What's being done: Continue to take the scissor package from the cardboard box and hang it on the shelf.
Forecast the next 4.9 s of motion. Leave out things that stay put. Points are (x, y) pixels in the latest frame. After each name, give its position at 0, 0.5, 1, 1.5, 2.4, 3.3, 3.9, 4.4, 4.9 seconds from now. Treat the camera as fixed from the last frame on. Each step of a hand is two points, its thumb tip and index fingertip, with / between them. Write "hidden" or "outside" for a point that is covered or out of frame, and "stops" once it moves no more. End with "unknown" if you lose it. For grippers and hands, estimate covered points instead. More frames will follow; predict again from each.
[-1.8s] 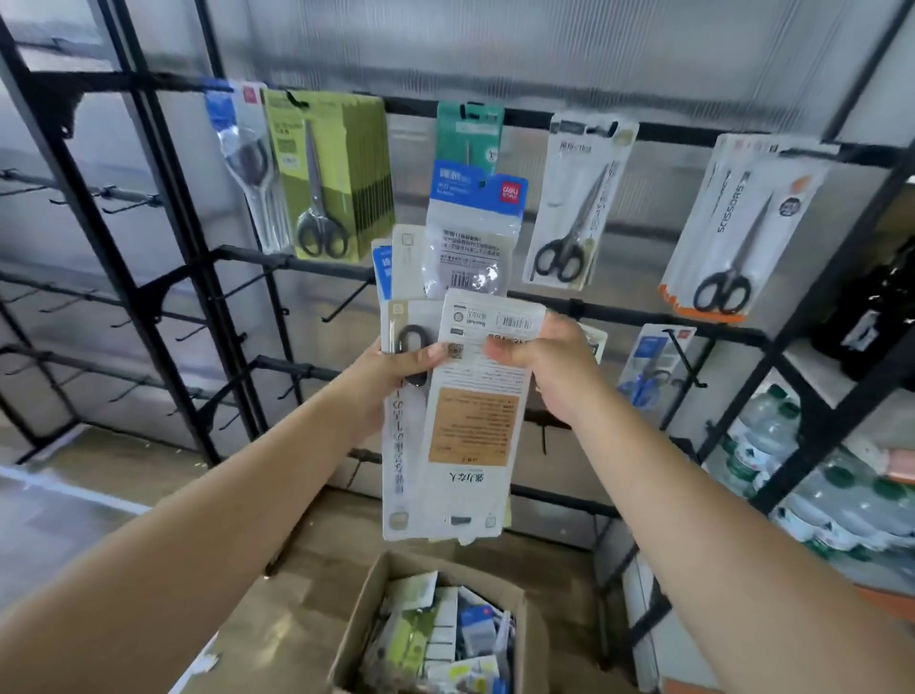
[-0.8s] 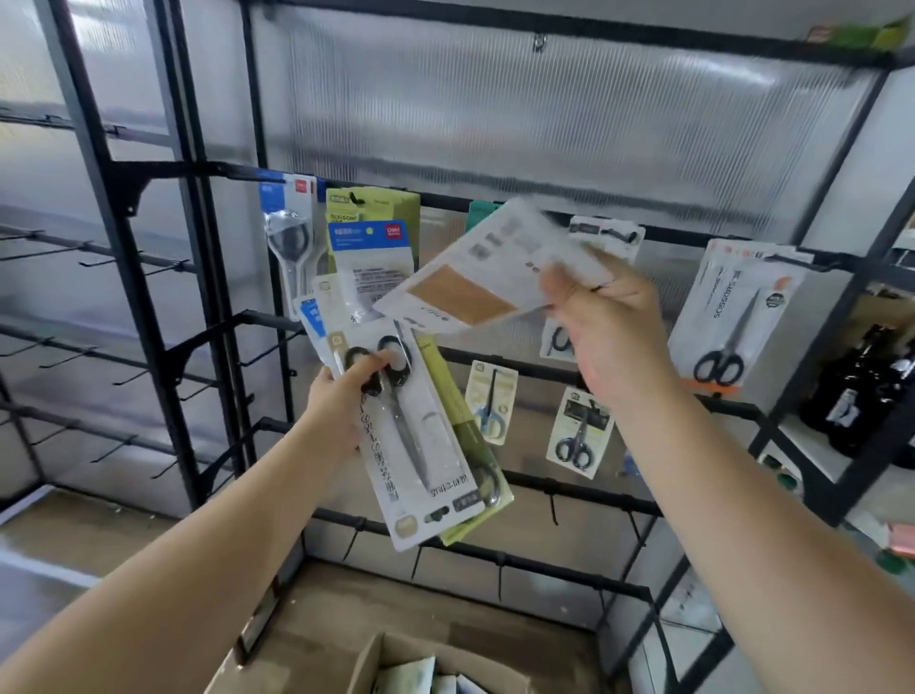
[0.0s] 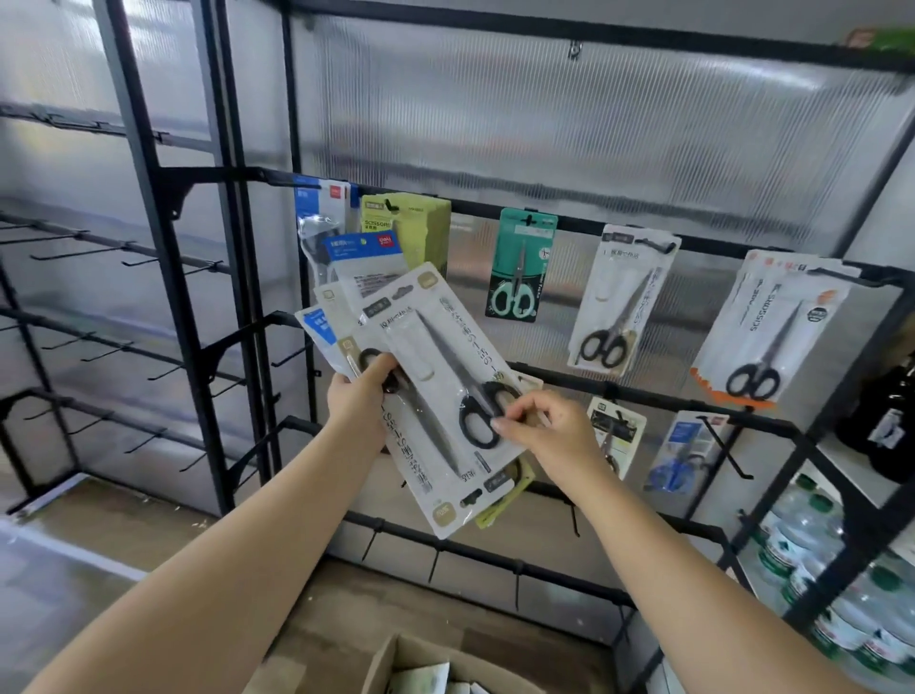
white card scissor package: (450, 372) (688, 346) (686, 333) (644, 299) (612, 283) stops
white card scissor package: (422, 451) (536, 403) (538, 402) (513, 386) (532, 345) (548, 373) (524, 396) (505, 414) (566, 402)
green card scissor package: (506, 494) (582, 388) (593, 397) (574, 391) (475, 348) (467, 384) (500, 391) (478, 344) (492, 414)
blue-topped red scissor pouch: (367, 265) (481, 258) (494, 253) (466, 241) (481, 231) (457, 245) (504, 243) (506, 264) (557, 256)
white card scissor package: hidden hidden hidden hidden (446, 265) (413, 273) (448, 264) (451, 282) (495, 291)
blue-and-white scissor pouch: (320, 332) (425, 305) (438, 301) (413, 293) (424, 304) (391, 306) (422, 296) (422, 310) (460, 318)
left hand: (393, 354)/(375, 361) (507, 328)/(477, 330) (512, 327)/(487, 331) (488, 315)/(468, 322) (482, 321)/(500, 333) (458, 343)/(450, 338) (487, 351)/(482, 342) (472, 359)/(474, 358) (514, 380)/(513, 366)
right hand: (492, 423)/(499, 419) (674, 424)/(694, 408) (681, 390)/(721, 356) (613, 360)/(627, 343) (565, 369)/(550, 387) (596, 387)/(596, 359) unknown

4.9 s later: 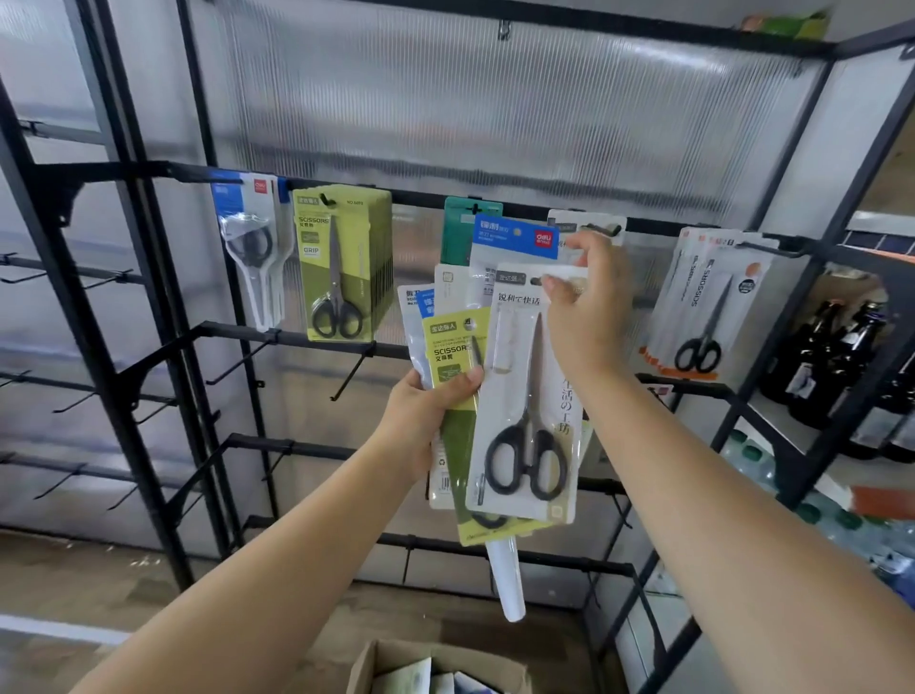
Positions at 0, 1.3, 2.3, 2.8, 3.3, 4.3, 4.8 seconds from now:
white card scissor package: (532, 393) (619, 317) (577, 292) stops
green card scissor package: (460, 415) (466, 391) (456, 388) (486, 359) (515, 356) (383, 327) (334, 284)
blue-topped red scissor pouch: (512, 246) (455, 258) (438, 254) (430, 234) (420, 313) (171, 337) (141, 308)
white card scissor package: (452, 286) (409, 281) (395, 282) (412, 347) (452, 397) (258, 337) (224, 326)
blue-and-white scissor pouch: (417, 318) (381, 314) (365, 323) (361, 333) (375, 349) hidden hidden
left hand: (480, 378)/(476, 362) (447, 343)/(434, 341) (435, 341)/(424, 338) (436, 338)/(430, 342) (445, 343)/(444, 352) (241, 326)/(225, 350) (209, 310)/(194, 322)
right hand: (554, 276)/(569, 239) (633, 288)/(630, 306) (462, 398)/(470, 385) (496, 375)/(496, 358) (523, 372)/(526, 364) (377, 345)/(382, 341) (321, 294)/(341, 263)

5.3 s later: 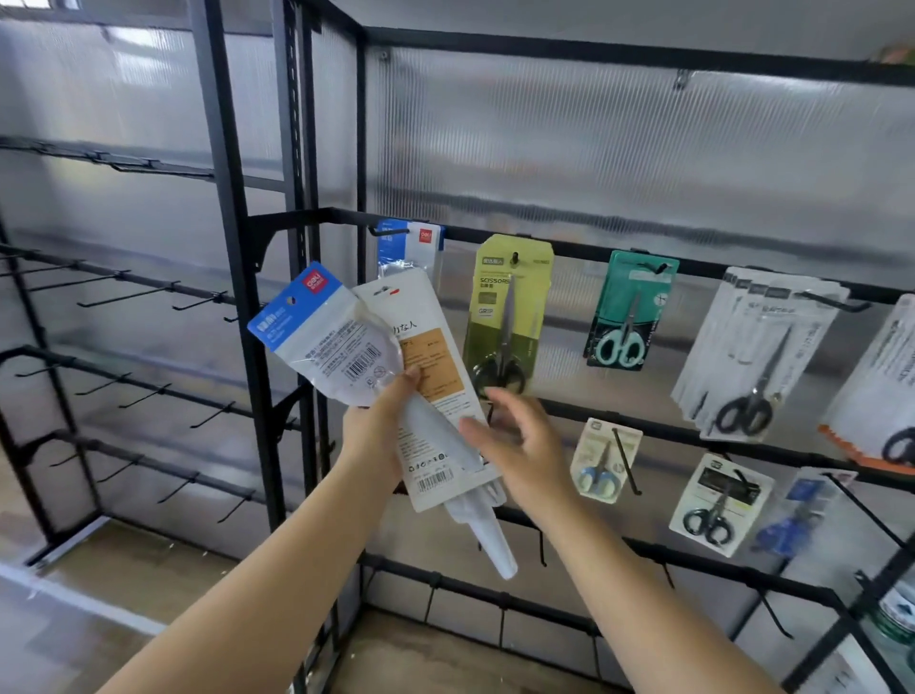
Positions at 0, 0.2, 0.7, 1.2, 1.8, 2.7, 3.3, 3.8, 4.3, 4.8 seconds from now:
blue-topped red scissor pouch: (360, 365) (407, 372) (504, 360) (454, 359) (349, 346) (402, 299) (392, 300) (386, 296) (375, 295) (406, 275)
white card scissor package: (432, 384) (478, 383) (554, 422) (470, 395) (349, 397) (322, 350) stops
blue-and-white scissor pouch: hidden hidden hidden (379, 364) (329, 339) (268, 309) stops
left hand: (422, 372)/(412, 379) (469, 362)/(466, 374) (574, 425)/(543, 389) (466, 382)/(442, 372) (343, 361)/(331, 350) (323, 355)/(313, 336) stops
right hand: (454, 422)/(471, 390) (479, 434)/(496, 401) (593, 427)/(588, 416) (567, 413)/(559, 391) (393, 404)/(389, 420) (402, 384)/(382, 399) (382, 387)/(365, 401) (372, 379)/(351, 389) (362, 373)/(342, 379) (405, 322)/(393, 326)

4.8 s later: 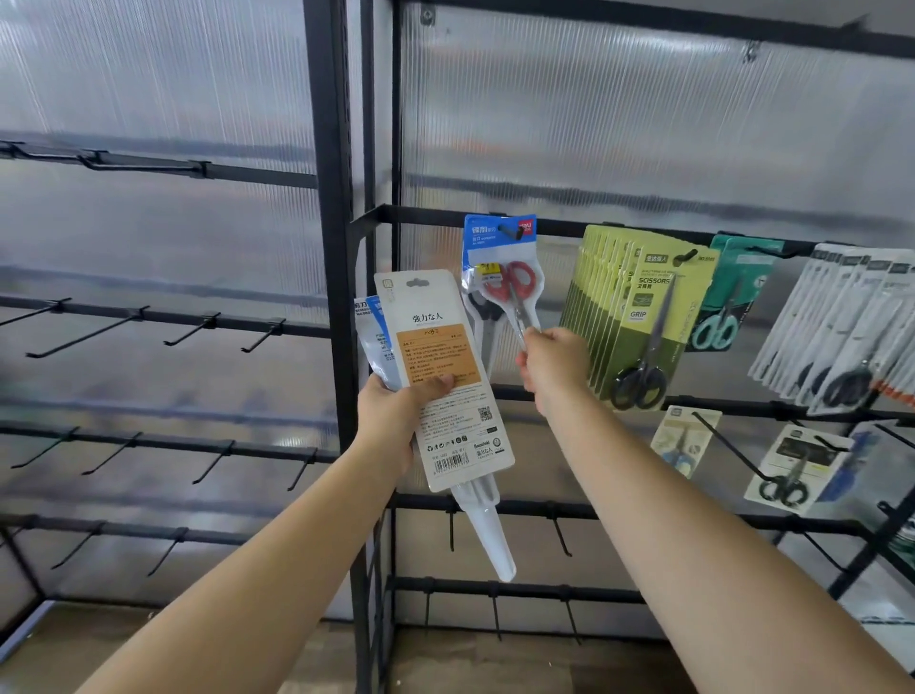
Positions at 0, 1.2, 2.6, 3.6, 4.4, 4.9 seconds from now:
blue-topped red scissor pouch: (506, 279) (490, 290) stops
white card scissor package: (443, 379) (534, 347) (748, 455) (891, 388) (890, 372) (842, 329)
blue-and-white scissor pouch: (375, 336) (438, 380) (658, 406) (852, 396) (851, 386) (875, 401)
blue-and-white scissor pouch: hidden (379, 360) hidden (781, 371) (784, 364) (803, 377)
blue-topped dark scissor pouch: hidden (488, 517) (758, 615) outside outside outside
left hand: (451, 384)/(421, 367) (445, 393)/(427, 384) (665, 426)/(652, 417) (840, 403)/(818, 408) (843, 402)/(814, 402) (873, 418)/(828, 405)
right hand: (532, 335)/(522, 342) (540, 423)/(552, 382) (762, 508)/(832, 470) outside outside outside

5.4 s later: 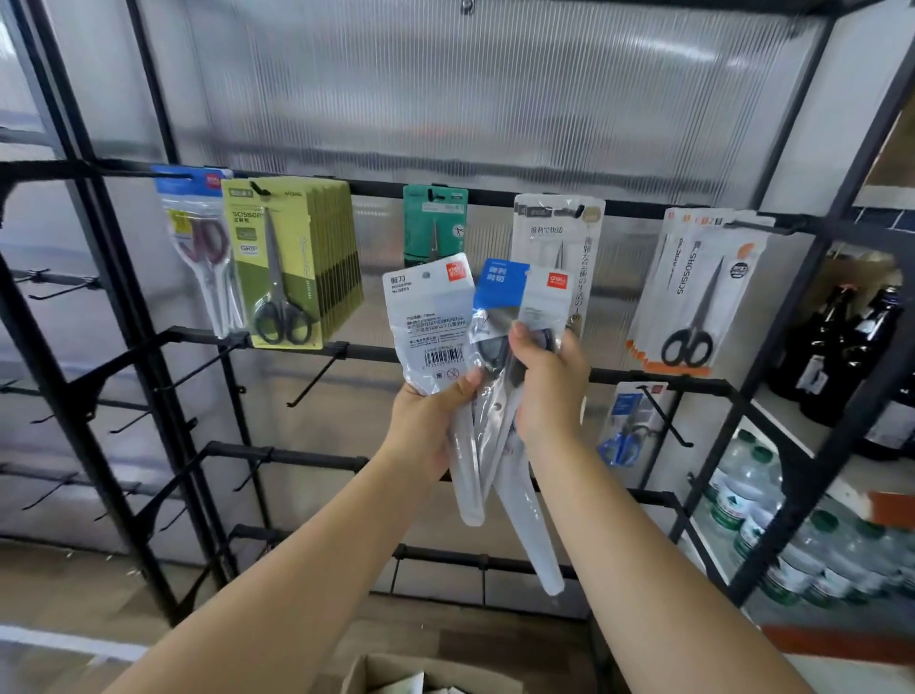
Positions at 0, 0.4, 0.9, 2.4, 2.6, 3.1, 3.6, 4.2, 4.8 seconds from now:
blue-and-white scissor pouch: (510, 343) (487, 348) (188, 310) (101, 201) (101, 201) (101, 201) (101, 201) (101, 201) hidden
blue-and-white scissor pouch: (436, 351) (337, 334) (105, 300) (84, 238) (99, 245) (121, 243) (113, 267) (98, 272) (99, 280)
blue-topped dark scissor pouch: (526, 508) (386, 407) (136, 363) (74, 288) (78, 247) (99, 219) (64, 297) (103, 252) (118, 241)
left hand: (483, 381)/(480, 356) (377, 368)/(363, 340) (123, 326)/(114, 301) (51, 245)/(65, 230) (66, 254)/(73, 233) (50, 259)/(41, 207) (17, 267)/(41, 231) (33, 249)/outside (36, 248)/outside
right hand: (507, 329)/(519, 311) (486, 328)/(501, 305) (212, 274)/(204, 285) (81, 283)/(72, 269) (100, 249)/(79, 229) (85, 231)/(86, 214) (23, 230)/(83, 234) (81, 226)/(126, 171) (90, 219)/(139, 161)

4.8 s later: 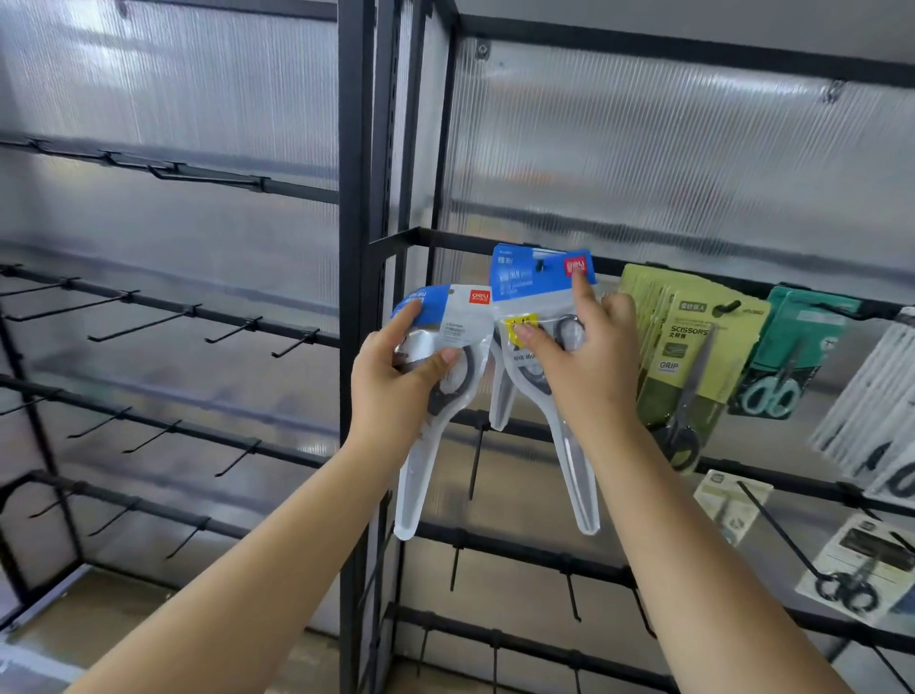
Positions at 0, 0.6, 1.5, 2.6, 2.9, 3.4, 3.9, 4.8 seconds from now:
blue-and-white scissor pouch: (443, 372) (449, 345) (532, 366) (518, 333) (518, 333) hidden hidden hidden
blue-topped dark scissor pouch: (546, 351) (529, 324) (528, 255) hidden hidden hidden hidden hidden
left hand: (449, 350)/(421, 297) (453, 324)/(418, 270) (495, 347)/(491, 298) (503, 395)/(505, 365) (516, 537)/(516, 510) outside outside outside
right hand: (517, 322)/(579, 260) (531, 328)/(556, 270) (569, 313)/(579, 262) (537, 401)/(530, 383) (554, 573)/(545, 556) outside outside outside

